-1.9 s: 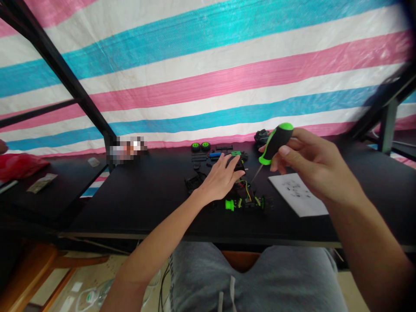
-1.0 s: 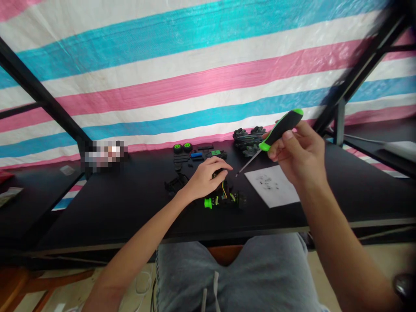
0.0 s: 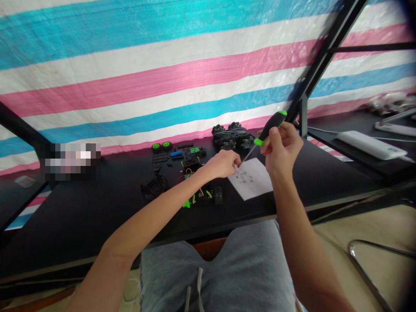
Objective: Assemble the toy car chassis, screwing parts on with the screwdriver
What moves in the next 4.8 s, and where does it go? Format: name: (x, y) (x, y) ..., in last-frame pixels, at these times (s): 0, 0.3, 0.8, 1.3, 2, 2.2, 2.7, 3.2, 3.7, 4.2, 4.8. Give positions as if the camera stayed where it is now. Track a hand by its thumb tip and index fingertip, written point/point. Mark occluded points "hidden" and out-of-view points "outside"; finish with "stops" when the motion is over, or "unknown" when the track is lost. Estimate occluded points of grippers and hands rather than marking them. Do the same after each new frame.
green and black screwdriver: (265, 134) (265, 136) (267, 135) (270, 137) (202, 134) (193, 141) (192, 147) (194, 147) (192, 150) (188, 152) (190, 154)
left hand: (232, 171)/(240, 170) (235, 166)/(245, 165) (254, 201)/(243, 163) (248, 194)/(246, 159) (197, 163)/(201, 159) (195, 163)/(201, 159) (196, 166)/(200, 165) (196, 167)/(197, 165) (194, 165)/(197, 163) (196, 166)/(198, 169) (196, 167)/(197, 168)
right hand: (269, 128)/(269, 127) (265, 132)/(271, 126) (268, 132)/(272, 126) (272, 132)/(278, 127) (201, 129)/(205, 111) (191, 138)/(192, 120) (192, 145)/(192, 127) (192, 148)/(192, 127) (189, 150)/(189, 128) (187, 155)/(187, 128) (188, 153)/(187, 129)

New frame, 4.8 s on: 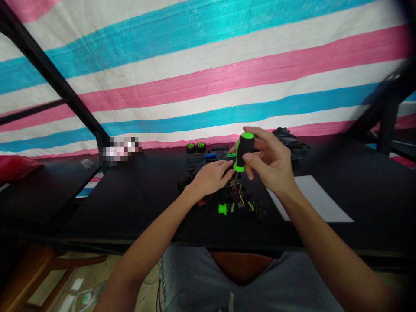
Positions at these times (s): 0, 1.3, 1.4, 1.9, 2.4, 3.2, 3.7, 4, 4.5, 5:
right hand: (240, 157)/(242, 130) (244, 156)/(244, 128) (242, 156)/(246, 129) (247, 152)/(243, 128) (245, 151)/(246, 128) (249, 152)/(250, 130) (255, 151)/(246, 129) (244, 160)/(246, 133) (250, 153)/(245, 130) (247, 156)/(246, 129)

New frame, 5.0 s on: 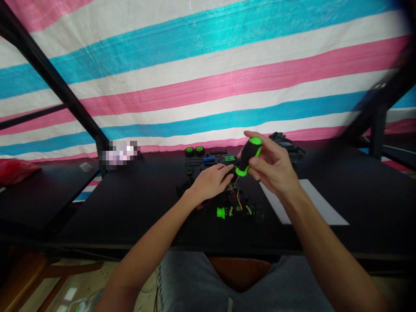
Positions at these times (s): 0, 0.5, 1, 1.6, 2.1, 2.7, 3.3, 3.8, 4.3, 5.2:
green and black screwdriver: (246, 161) (242, 162) (244, 160) (247, 163) (251, 158) stops
right hand: (244, 160)/(243, 135) (251, 164)/(242, 137) (243, 160)/(244, 135) (257, 163)/(249, 138) (254, 154)/(253, 132) (261, 153)/(255, 134) (261, 149)/(264, 133) (263, 150)/(262, 137) (263, 153)/(262, 137) (259, 152)/(257, 135)

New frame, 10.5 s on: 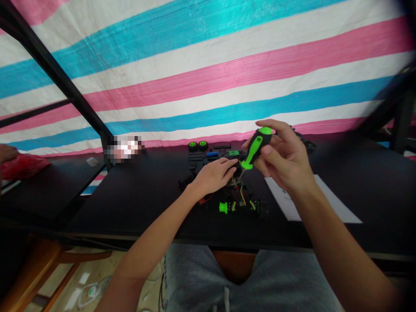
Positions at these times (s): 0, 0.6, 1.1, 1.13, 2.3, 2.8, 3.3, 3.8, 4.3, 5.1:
right hand: (258, 149)/(257, 126) (254, 154)/(255, 131) (257, 154)/(258, 131) (257, 154)/(258, 131) (261, 151)/(259, 125) (262, 149)/(258, 126) (263, 150)/(263, 128) (264, 146)/(262, 125) (268, 146)/(264, 128) (265, 148)/(263, 127)

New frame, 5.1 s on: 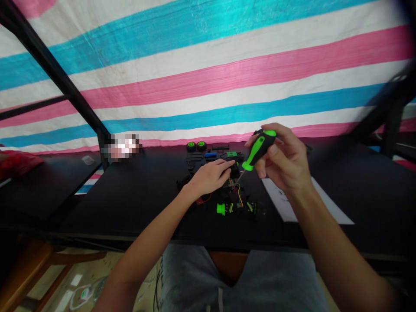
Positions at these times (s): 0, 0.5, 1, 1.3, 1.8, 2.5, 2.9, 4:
right hand: (263, 149)/(261, 128) (259, 147)/(257, 124) (255, 150)/(255, 127) (255, 153)/(256, 130) (251, 153)/(257, 129) (253, 154)/(261, 130) (257, 152)/(258, 126) (255, 150)/(259, 125)

